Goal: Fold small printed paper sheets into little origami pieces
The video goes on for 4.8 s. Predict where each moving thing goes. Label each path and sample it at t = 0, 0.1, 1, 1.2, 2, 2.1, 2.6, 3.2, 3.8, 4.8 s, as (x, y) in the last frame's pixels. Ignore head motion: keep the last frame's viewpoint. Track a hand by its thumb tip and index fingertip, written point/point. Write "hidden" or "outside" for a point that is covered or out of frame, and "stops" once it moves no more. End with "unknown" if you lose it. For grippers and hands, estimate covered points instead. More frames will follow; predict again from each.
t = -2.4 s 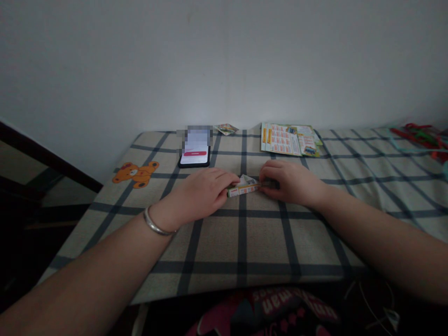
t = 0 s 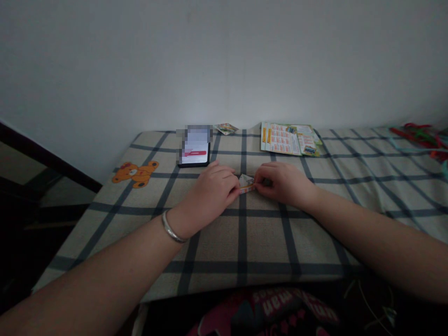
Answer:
left hand: (241, 191)/(236, 193) (240, 190)/(237, 191) (241, 193)/(243, 177) (242, 193)/(243, 172) (242, 192)/(253, 170) (242, 191)/(253, 171) (241, 187)/(240, 187) stops

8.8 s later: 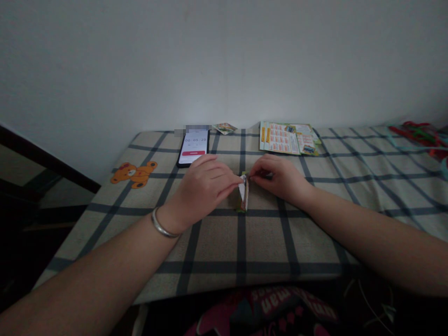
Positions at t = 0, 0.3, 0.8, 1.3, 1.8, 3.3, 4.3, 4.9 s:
small folded printed paper: (243, 192) (242, 190) (245, 184) (243, 180) (238, 182) (244, 171) (240, 179) (241, 177)
left hand: (236, 183)/(241, 183) (233, 178)/(236, 176) (231, 177)/(229, 178) (231, 179)/(232, 179) (237, 195)/(241, 172) (226, 176)/(233, 169) (238, 186)/(233, 182) (234, 180)/(229, 183)
right hand: (254, 179)/(252, 178) (253, 179)/(251, 180) (249, 195)/(246, 181) (252, 184)/(250, 182) (255, 177)/(255, 177) (255, 178)/(256, 166) (250, 178)/(253, 177) (255, 181)/(255, 179)

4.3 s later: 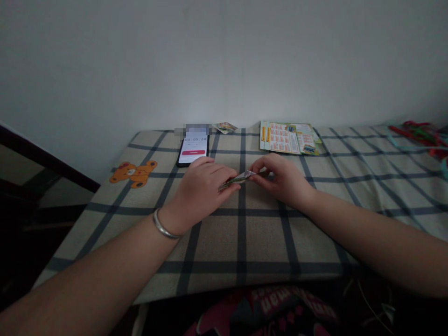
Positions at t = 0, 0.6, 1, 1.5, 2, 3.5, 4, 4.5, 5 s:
left hand: (238, 186)/(233, 182) (235, 180)/(229, 182) (237, 184)/(234, 184) (231, 182)/(239, 186) (236, 185)/(242, 184) (240, 182)/(236, 186) (240, 183)/(237, 187) (242, 186)/(239, 190) (240, 186)/(239, 191)
right hand: (250, 178)/(253, 177) (255, 181)/(256, 178) (252, 184)/(253, 184) (251, 185)/(252, 185) (250, 186)/(248, 184) (253, 183)/(249, 180) (250, 184)/(249, 182) (248, 186)/(249, 187) (249, 184)/(251, 187)

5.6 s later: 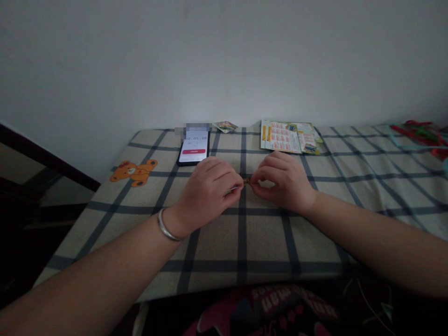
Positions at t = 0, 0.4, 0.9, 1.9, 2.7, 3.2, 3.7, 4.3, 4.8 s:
small folded printed paper: (242, 183) (241, 181) (240, 182) (240, 179) (243, 167) (240, 180) (241, 181) stops
left hand: (240, 183)/(238, 189) (238, 182)/(238, 186) (239, 183)/(238, 186) (238, 183)/(236, 182) (227, 173)/(229, 171) (240, 185)/(238, 184) (238, 183)/(239, 183) (238, 185)/(236, 187) (238, 183)/(236, 187)
right hand: (253, 181)/(254, 184) (255, 179)/(256, 179) (250, 184)/(247, 182) (251, 182)/(249, 182) (256, 171)/(258, 174) (250, 183)/(253, 184) (252, 182)/(251, 181) (250, 181)/(248, 183) (251, 185)/(248, 185)

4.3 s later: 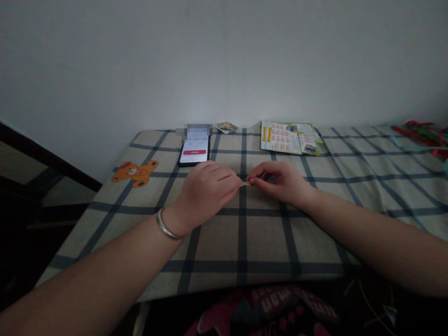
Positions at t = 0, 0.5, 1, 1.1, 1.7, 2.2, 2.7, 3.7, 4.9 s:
small folded printed paper: (243, 183) (242, 184) (244, 185) (244, 185) (239, 184) (239, 183) (238, 182) (236, 176) (246, 180)
left hand: (238, 185)/(236, 188) (239, 184)/(236, 187) (241, 185)/(238, 190) (242, 185)/(238, 189) (242, 184)/(242, 186) (240, 183)/(241, 185) (238, 181)/(240, 183) (237, 178)/(239, 176) (232, 175)/(236, 174)
right hand: (251, 181)/(249, 184) (251, 186)/(248, 186) (253, 187)/(251, 186) (254, 186)/(251, 186) (251, 187)/(251, 186) (252, 185)/(252, 185) (253, 183)/(252, 183) (253, 173)/(252, 174) (254, 173)/(248, 160)

